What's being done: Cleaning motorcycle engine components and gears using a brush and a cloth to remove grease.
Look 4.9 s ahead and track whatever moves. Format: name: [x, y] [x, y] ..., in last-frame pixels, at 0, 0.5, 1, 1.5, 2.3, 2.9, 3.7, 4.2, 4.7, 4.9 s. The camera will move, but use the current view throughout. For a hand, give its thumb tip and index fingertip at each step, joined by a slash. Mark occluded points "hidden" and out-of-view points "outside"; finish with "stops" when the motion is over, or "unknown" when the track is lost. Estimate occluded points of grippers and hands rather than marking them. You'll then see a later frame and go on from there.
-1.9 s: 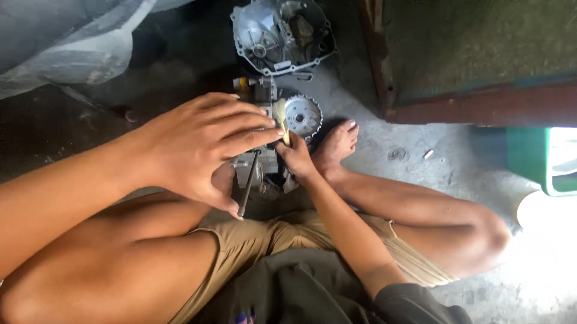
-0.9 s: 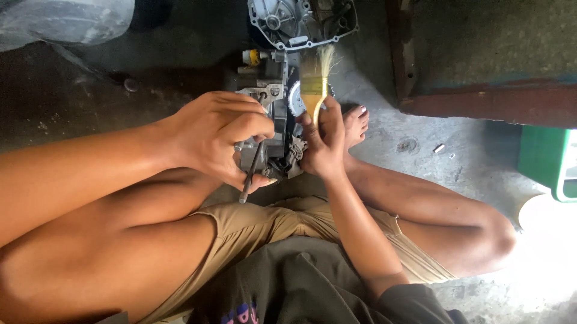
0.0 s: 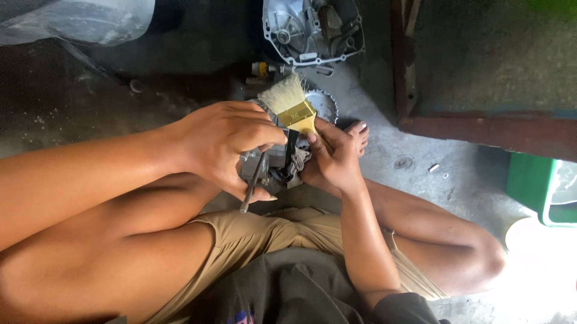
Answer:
wooden paintbrush with red tip: [299, 118] [306, 104] [346, 99] [334, 109] [306, 143] [285, 147] [280, 153] [263, 147] stops
crankcase half with long studs: [269, 148] [271, 139] [274, 146] [275, 147] [274, 123] [261, 120] [247, 107] [243, 103] stops
left hand: [271, 198]/[281, 142] [269, 198]/[286, 135] [273, 195]/[281, 139] [273, 198]/[284, 141] [262, 196]/[283, 140] [218, 171]/[266, 95] [223, 142]/[200, 84] [198, 120]/[158, 95] [192, 118]/[152, 92] [193, 115]/[153, 93]
right hand: [308, 134]/[301, 128] [341, 119]/[342, 96] [392, 105]/[384, 103] [378, 110]/[372, 111] [285, 139]/[291, 106] [269, 155]/[275, 106] [230, 151]/[233, 135] [209, 146]/[210, 131] [207, 143]/[208, 131] [204, 143]/[207, 130]

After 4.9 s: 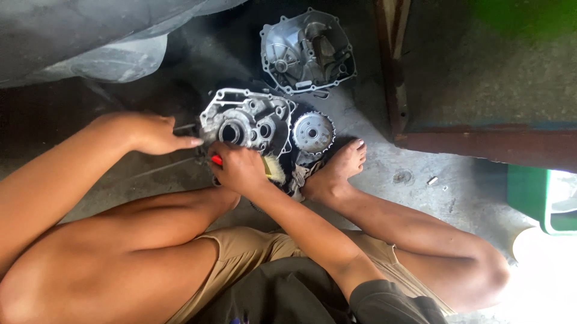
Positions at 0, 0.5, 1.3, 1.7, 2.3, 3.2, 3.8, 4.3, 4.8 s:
wooden paintbrush with red tip: [264, 166] [274, 176] [278, 177] [277, 178] [277, 179] [294, 171] [293, 175] [277, 140] [267, 131]
crankcase half with long studs: [244, 128] [243, 127] [232, 122] [229, 122] [229, 122] [225, 123] [224, 125] [213, 123] [205, 120]
left hand: [201, 140]/[165, 121] [193, 137]/[161, 128] [177, 131]/[157, 127] [177, 134]/[159, 130] [181, 136]/[163, 131] [212, 166]/[207, 148] [204, 161]/[203, 149] [199, 157]/[196, 147] [192, 152]/[185, 145]
right hand: [211, 165]/[214, 153] [225, 170]/[225, 160] [228, 168]/[225, 159] [228, 168]/[227, 160] [230, 170]/[227, 163] [277, 135]/[282, 126] [273, 138]/[276, 139] [260, 135]/[275, 124] [252, 128]/[262, 124]

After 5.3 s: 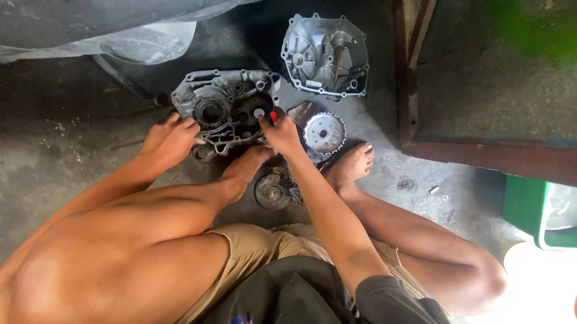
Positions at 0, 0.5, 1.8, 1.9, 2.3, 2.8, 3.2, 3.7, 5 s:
wooden paintbrush with red tip: [274, 119] [276, 123] [300, 162] [298, 162] [309, 170] [339, 175] [366, 195] [384, 203] [387, 193]
crankcase half with long studs: [225, 109] [225, 112] [249, 149] stops
round metal clutch basket: [324, 133] [324, 133] [328, 136] [328, 137] [332, 131] [360, 135] [390, 151] [376, 132] [344, 107]
left hand: [198, 141]/[193, 132] [202, 150]/[199, 140] [245, 150]/[246, 131] [254, 165]/[257, 139] [306, 221]/[316, 178] [334, 177]/[351, 91] [366, 203]/[386, 74] [365, 105]/[367, 66] [321, 72]/[321, 63]
right hand: [261, 119]/[268, 126] [263, 124]/[270, 128] [310, 120]/[309, 130] [306, 124]/[308, 130] [315, 130]/[318, 142] [341, 131]/[345, 135] [376, 153]/[377, 154] [390, 134]/[386, 113] [375, 112]/[370, 84]

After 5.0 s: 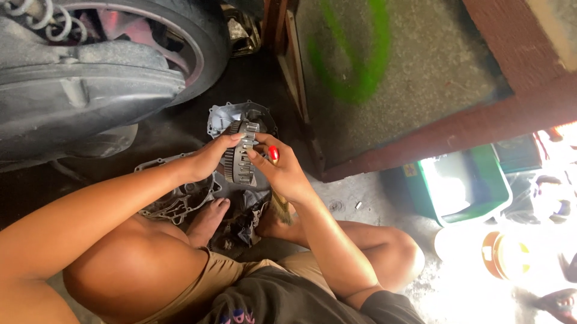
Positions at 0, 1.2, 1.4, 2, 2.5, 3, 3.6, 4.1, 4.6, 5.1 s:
wooden paintbrush with red tip: [279, 198] [255, 181] [265, 186] [301, 192] [300, 129] [295, 126] [328, 110] [306, 137] [303, 142] [305, 145]
round metal clutch basket: [242, 153] [228, 135] [234, 131] [226, 160] [232, 141] [247, 125] [250, 143] [265, 174] [258, 191] [249, 189]
left hand: [233, 137]/[237, 132] [231, 107]/[245, 113] [231, 88]/[256, 105] [242, 113]/[281, 128] [225, 96]/[265, 116] [229, 94]/[261, 102] [246, 127]/[257, 137] [267, 196]/[259, 162] [254, 217]/[259, 180] [261, 239]/[251, 235]
right hand: [250, 150]/[251, 137] [255, 145]/[240, 140] [267, 160]/[263, 146] [326, 218]/[314, 200] [321, 137]/[325, 129] [303, 136]/[311, 125] [332, 116]/[349, 115] [313, 141]/[323, 131] [310, 145]/[320, 137] [313, 148]/[323, 141]

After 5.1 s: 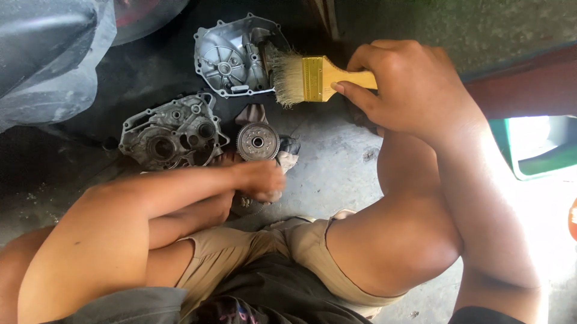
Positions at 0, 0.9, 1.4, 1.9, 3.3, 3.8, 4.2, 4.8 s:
wooden paintbrush with red tip: [327, 79] [322, 79] [321, 86] [318, 85] [324, 95] [342, 71] [306, 130] [262, 132]
large flat toothed gear: [245, 202] [247, 200] [248, 198] [249, 199] [259, 194] [282, 157] [280, 86] [266, 63]
small beige cloth wad: hidden hidden hidden hidden hidden hidden [285, 90] [274, 65]
left hand: [279, 194]/[267, 189] [245, 189]/[252, 193] [239, 205]/[254, 194] [241, 207]/[256, 193] [265, 207]/[266, 189] [280, 147]/[297, 150] [271, 90]/[293, 92] [256, 63]/[279, 50]
right hand: [340, 84]/[356, 69] [335, 84]/[349, 68] [336, 88]/[349, 77] [330, 87]/[345, 75] [334, 94]/[345, 82] [354, 77]/[367, 61] [332, 134]/[335, 136] [287, 132]/[274, 127]

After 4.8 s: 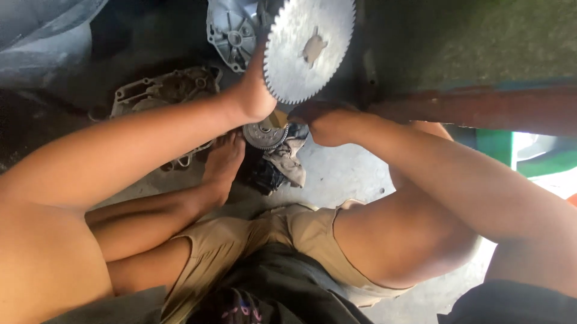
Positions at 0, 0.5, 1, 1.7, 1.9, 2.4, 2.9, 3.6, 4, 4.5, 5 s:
wooden paintbrush with red tip: [281, 119] [299, 123] [311, 108] stops
large flat toothed gear: [310, 47] [323, 45] outside outside outside outside [400, 6] outside outside outside outside
small beige cloth wad: [314, 49] [327, 48] outside outside outside outside [422, 18] [400, 18] [395, 1] outside [371, 18]
left hand: [296, 44]/[320, 32] [313, 42]/[329, 10] outside outside outside outside outside [354, 7]/outside outside outside outside
right hand: [306, 121]/[291, 113] [308, 128]/[293, 129] [305, 82]/[317, 89] [414, 3]/outside outside outside [465, 5]/[452, 16] [417, 11]/outside [417, 11]/outside [372, 39]/[388, 50] [408, 22]/outside

